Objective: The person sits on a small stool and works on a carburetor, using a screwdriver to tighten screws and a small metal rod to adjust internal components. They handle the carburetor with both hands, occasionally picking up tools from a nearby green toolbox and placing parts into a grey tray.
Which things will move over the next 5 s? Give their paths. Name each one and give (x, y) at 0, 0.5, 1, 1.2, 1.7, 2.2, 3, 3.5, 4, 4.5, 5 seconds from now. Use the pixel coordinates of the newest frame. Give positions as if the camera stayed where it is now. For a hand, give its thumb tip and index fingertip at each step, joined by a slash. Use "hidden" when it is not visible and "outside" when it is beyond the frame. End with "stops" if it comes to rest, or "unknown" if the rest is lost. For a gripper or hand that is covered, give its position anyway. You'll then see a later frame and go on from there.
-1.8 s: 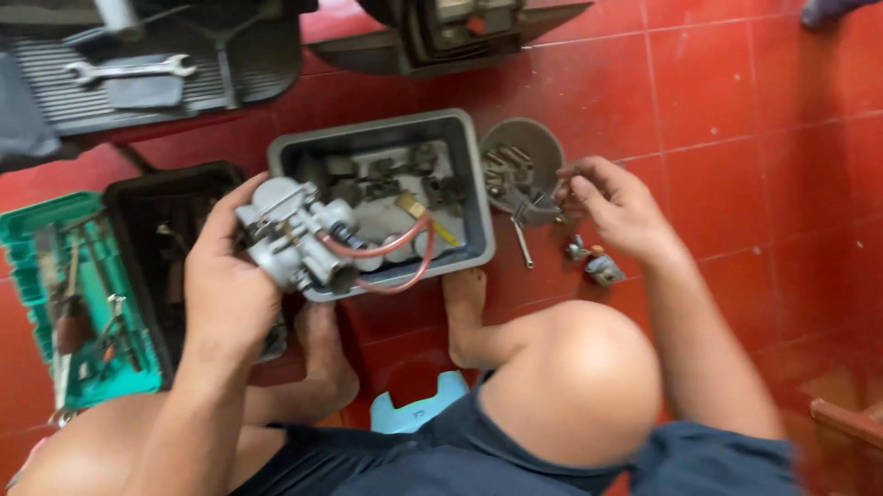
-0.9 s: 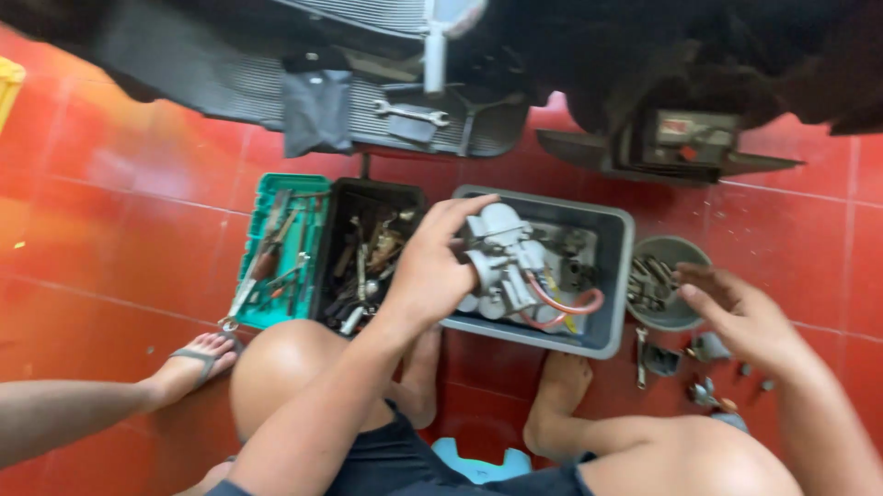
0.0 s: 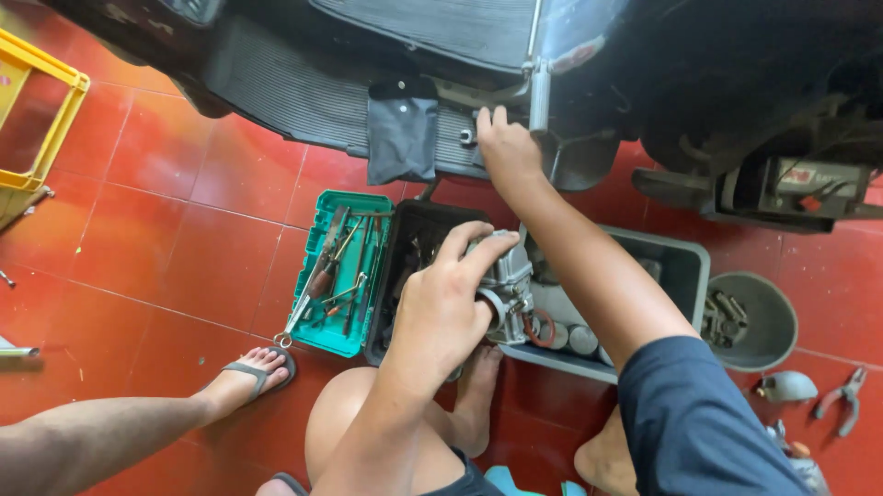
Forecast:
silver carburetor with red hose: (505, 287) (513, 281) (673, 289) (706, 288) (686, 271) (674, 281) (646, 316) (632, 339) (629, 339) stops
black-handled screwdriver: hidden (527, 137) outside (867, 408) (835, 374) (818, 375) (766, 386) (742, 385) (737, 387) (727, 389) (724, 389)
left hand: (467, 298)/(517, 238) (479, 286)/(519, 228) (641, 290)/(683, 234) (671, 287)/(723, 239) (655, 268)/(712, 235) (639, 276)/(695, 245) (603, 304)/(685, 290) (595, 340)/(658, 300) (582, 336)/(650, 304) (576, 322)/(653, 300) (575, 318)/(654, 299)
right hand: (496, 133)/(485, 113) (502, 165)/(504, 141) outside (861, 432)/outside (837, 398)/outside (825, 397)/(869, 384) (770, 402)/(794, 388) (753, 399)/(767, 383) (755, 390)/(751, 377) (737, 406)/(742, 382) (727, 404)/(738, 384)

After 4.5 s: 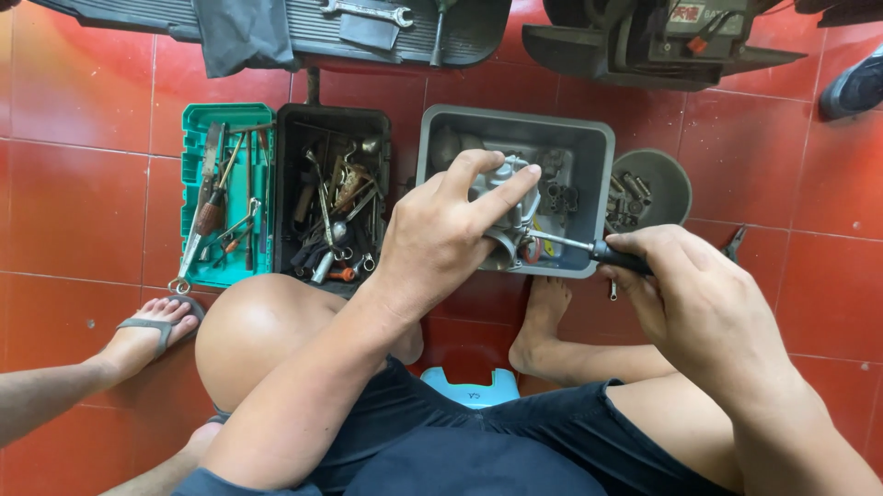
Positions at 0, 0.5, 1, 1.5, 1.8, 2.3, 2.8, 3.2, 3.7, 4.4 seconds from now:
silver carburetor with red hose: (508, 209) (504, 208) (515, 206) (511, 208) (509, 214) (514, 215) (512, 223) stops
black-handled screwdriver: (604, 252) (602, 253) (633, 251) (610, 248) (599, 258) (603, 254) (603, 249) (602, 258) (597, 258) (595, 253)
left hand: (457, 208)/(528, 168) (452, 202)/(526, 165) (487, 212)/(534, 159) (480, 216)/(534, 163) (474, 215)/(532, 170) (466, 220)/(528, 166) (472, 219)/(526, 177) (477, 224)/(527, 182) (467, 226)/(522, 185) (467, 221)/(521, 179)
right hand: (614, 268)/(617, 243) (604, 268)/(615, 246) (642, 263)/(645, 234) (608, 260)/(614, 232) (603, 265)/(606, 244) (611, 257)/(611, 239) (595, 252)/(614, 233) (595, 266)/(613, 243) (592, 268)/(609, 254) (593, 260)/(600, 237)

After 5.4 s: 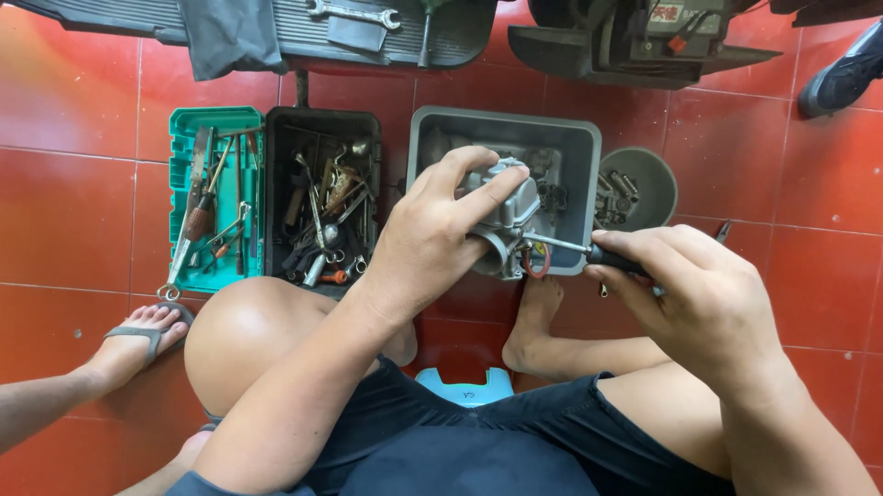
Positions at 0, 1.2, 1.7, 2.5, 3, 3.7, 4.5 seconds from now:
black-handled screwdriver: (597, 255) (583, 257) (581, 246) (582, 253) (584, 258) (608, 266) (599, 267)
left hand: (468, 216)/(517, 168) (451, 216)/(518, 175) (445, 219)/(512, 179) (446, 213)/(516, 178) (460, 215)/(517, 176) (485, 215)/(532, 175) (493, 211)/(532, 181)
right hand: (595, 268)/(602, 238) (585, 257)/(584, 239) (581, 246)/(590, 240) (591, 254)/(589, 239) (576, 276)/(579, 238) (605, 281)/(618, 244) (605, 278)/(611, 249)

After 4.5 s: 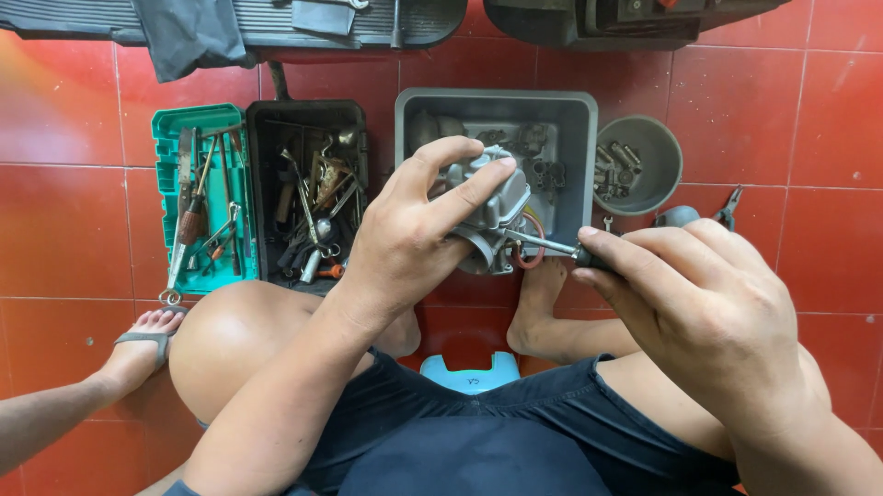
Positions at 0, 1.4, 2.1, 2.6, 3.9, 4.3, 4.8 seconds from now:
silver carburetor with red hose: (490, 207) (491, 211) (490, 213) (481, 211) (478, 217) stops
black-handled screwdriver: (582, 255) (585, 252) (582, 253) (568, 252) (570, 251) (566, 243) (566, 252)
left hand: (471, 199)/(506, 166) (464, 214)/(506, 165) (472, 212)/(506, 171) (451, 201)/(498, 171) (440, 212)/(493, 173) (442, 211)/(495, 178) (455, 205)/(500, 181)
right hand: (589, 266)/(594, 235) (593, 263)/(593, 232) (587, 263)/(588, 232) (559, 266)/(581, 231) (585, 252)/(585, 237) (569, 250)/(563, 215) (573, 266)/(582, 244)

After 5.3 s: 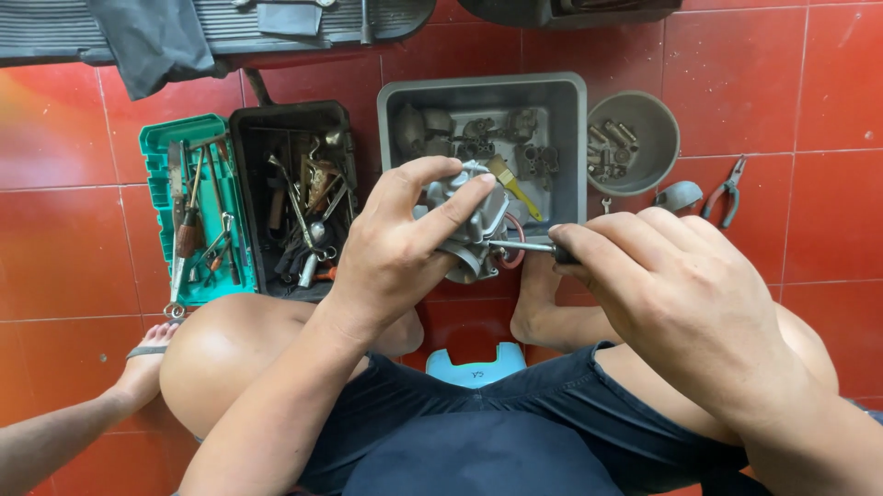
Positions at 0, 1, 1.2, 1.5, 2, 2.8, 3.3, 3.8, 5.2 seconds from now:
silver carburetor with red hose: (469, 219) (456, 217) (456, 216) (459, 216) (399, 190) (427, 214) (408, 162) (413, 161) (471, 149)
black-handled screwdriver: (559, 251) (534, 249) (538, 247) (535, 247) (668, 200) (652, 160) (548, 462) hidden (579, 179)
left hand: (444, 206)/(483, 179) (435, 193)/(472, 176) (479, 218)/(478, 183) (453, 192)/(481, 184) (383, 184)/(352, 133) (428, 201)/(363, 137) (430, 160)/(333, 128) (422, 160)/(329, 133) (475, 151)/(447, 100)
right hand: (592, 247)/(569, 235) (531, 258)/(528, 248) (532, 248)/(526, 254) (526, 236)/(561, 272) (659, 208)/(642, 166) (634, 177)/(647, 150) (560, 495)/(548, 321) unknown

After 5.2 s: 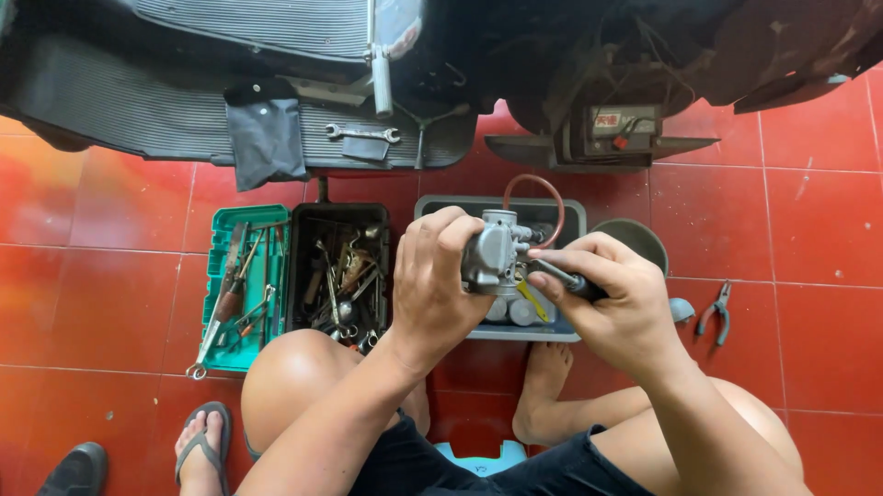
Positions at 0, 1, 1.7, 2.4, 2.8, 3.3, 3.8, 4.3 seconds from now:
silver carburetor with red hose: (494, 254) (490, 264) (494, 270) (492, 271) (492, 270) (493, 273) (478, 255) (479, 256)
black-handled screwdriver: (571, 281) (554, 274) (553, 274) (547, 271) (547, 273) (546, 276) (593, 266) (591, 300)
left hand: (496, 255)/(481, 221) (492, 270)/(482, 219) (509, 301)/(495, 225) (500, 292)/(489, 225) (510, 302)/(489, 225) (507, 302)/(495, 228) (483, 259)/(458, 234) (481, 255)/(472, 254)
right hand: (535, 270)/(531, 255) (532, 274)/(531, 259) (523, 284)/(533, 265) (520, 284)/(529, 249) (520, 294)/(525, 234) (522, 290)/(530, 245) (585, 279)/(579, 242) (590, 313)/(591, 282)

